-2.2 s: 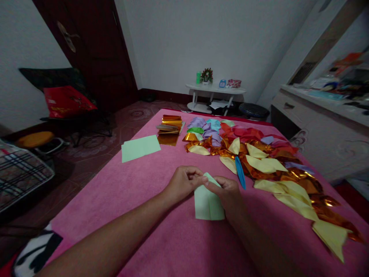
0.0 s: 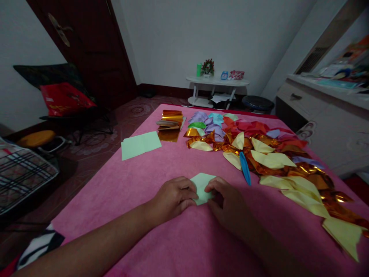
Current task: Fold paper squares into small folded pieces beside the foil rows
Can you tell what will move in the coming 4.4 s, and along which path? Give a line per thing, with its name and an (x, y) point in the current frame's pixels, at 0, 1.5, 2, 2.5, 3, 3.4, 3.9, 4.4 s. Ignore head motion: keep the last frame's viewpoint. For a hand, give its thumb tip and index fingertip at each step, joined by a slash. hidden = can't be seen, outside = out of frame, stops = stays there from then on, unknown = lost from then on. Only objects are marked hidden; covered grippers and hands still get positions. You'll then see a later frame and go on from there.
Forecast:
light green folded paper: (202, 188) (203, 184) (204, 185) (201, 182) (195, 184) (196, 185) (195, 185) (195, 181)
left hand: (197, 202)/(200, 200) (196, 193)/(193, 195) (192, 192)/(200, 196) (187, 175)/(192, 177) (181, 170)/(189, 169) (184, 181)/(191, 180) (196, 203)/(196, 196) (195, 194)/(197, 196)
right hand: (214, 201)/(206, 195) (203, 193)/(205, 199) (207, 201)/(201, 202) (205, 196)/(200, 200) (209, 179)/(202, 183) (207, 181)/(201, 185) (213, 198)/(202, 193) (206, 193)/(204, 195)

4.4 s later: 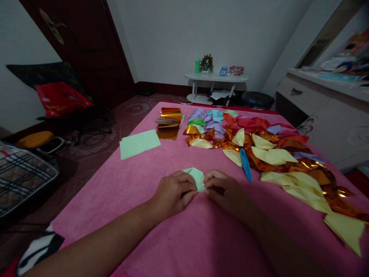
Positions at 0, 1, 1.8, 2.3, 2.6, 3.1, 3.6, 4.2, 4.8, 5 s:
light green folded paper: (195, 179) (195, 179) (193, 181) (193, 180) (193, 180) (197, 178) (198, 179) (198, 182) (200, 196) (199, 195)
left hand: (196, 192)/(197, 194) (198, 194)/(200, 196) (185, 173)/(188, 172) (189, 180)/(190, 169) (190, 181)/(193, 166) (190, 177)/(193, 181) (191, 176)/(191, 177) (190, 179)/(193, 180) (197, 191)/(197, 197) (200, 189)/(199, 192)
right hand: (207, 191)/(205, 193) (206, 187)/(206, 191) (205, 187)/(205, 183) (204, 188)/(200, 181) (204, 187)/(200, 185) (208, 176)/(208, 174) (208, 177)/(207, 179) (206, 176)/(205, 179) (200, 184)/(201, 185) (200, 186)/(202, 186)

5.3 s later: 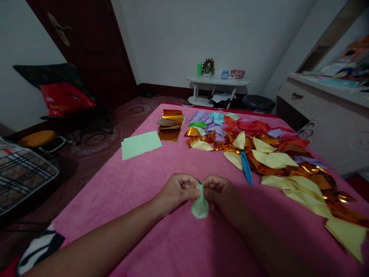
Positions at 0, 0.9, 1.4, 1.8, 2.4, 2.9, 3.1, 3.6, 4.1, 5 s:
light green folded paper: (201, 202) (201, 202) (202, 185) (200, 185) (200, 189) (199, 191) (201, 191) (197, 192) (197, 194) (203, 182)
left hand: (204, 193)/(198, 192) (204, 194)/(200, 190) (200, 183)/(194, 184) (198, 179)/(194, 182) (199, 182)/(194, 187) (199, 184)/(196, 188) (200, 184)/(197, 186) (198, 182)/(195, 186) (199, 183)/(194, 183) (199, 180)/(203, 182)
right hand: (200, 191)/(203, 191) (198, 190)/(208, 191) (207, 175)/(208, 186) (206, 175)/(207, 188) (205, 181)/(214, 195) (201, 183)/(203, 184) (204, 181)/(206, 186) (200, 185)/(201, 190) (201, 186)/(201, 192) (207, 176)/(207, 183)

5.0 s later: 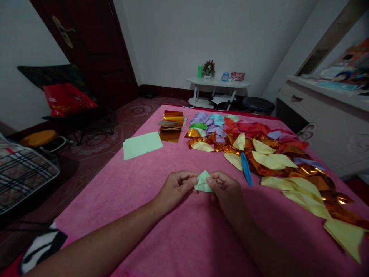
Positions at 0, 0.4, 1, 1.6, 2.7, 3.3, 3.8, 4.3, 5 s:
light green folded paper: (204, 182) (203, 183) (201, 185) (203, 184) (199, 187) (197, 190) stops
left hand: (200, 180)/(204, 182) (201, 181)/(203, 185) (201, 181)/(199, 186) (201, 184)/(201, 178) (199, 181)/(198, 184) (198, 182)/(199, 182) (195, 184)/(200, 183) (193, 192)/(201, 183) (197, 184)/(200, 183)
right hand: (208, 176)/(207, 183) (207, 179)/(205, 183) (205, 181)/(203, 185) (206, 178)/(206, 185) (204, 182)/(204, 189) (202, 184)/(202, 191) stops

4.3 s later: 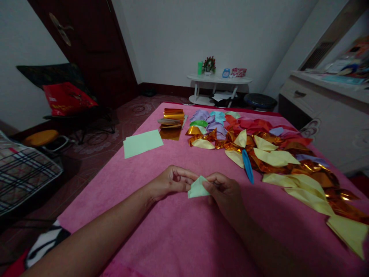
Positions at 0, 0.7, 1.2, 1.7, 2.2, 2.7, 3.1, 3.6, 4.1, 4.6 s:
light green folded paper: (199, 188) (198, 188) (198, 189) (198, 189) (198, 189) (197, 189) (197, 188) (205, 180) (204, 183) (201, 188)
left hand: (194, 189)/(201, 181) (198, 182)/(201, 180) (198, 184)/(200, 181) (198, 183)/(200, 183) (198, 182)/(200, 183) (199, 181)/(200, 183) (199, 179)/(198, 182) (197, 170)/(200, 186) (200, 177)/(203, 182) (198, 179)/(197, 189)

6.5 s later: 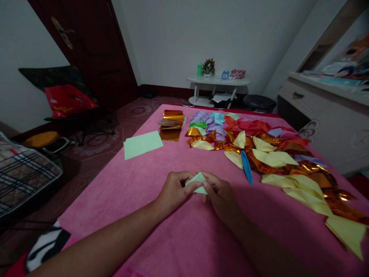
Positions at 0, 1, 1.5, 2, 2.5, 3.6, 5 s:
left hand: (201, 183)/(197, 188) (197, 176)/(194, 183) (199, 181)/(196, 186) stops
right hand: (203, 181)/(195, 176) (203, 180)/(200, 182) (201, 183)/(199, 186) stops

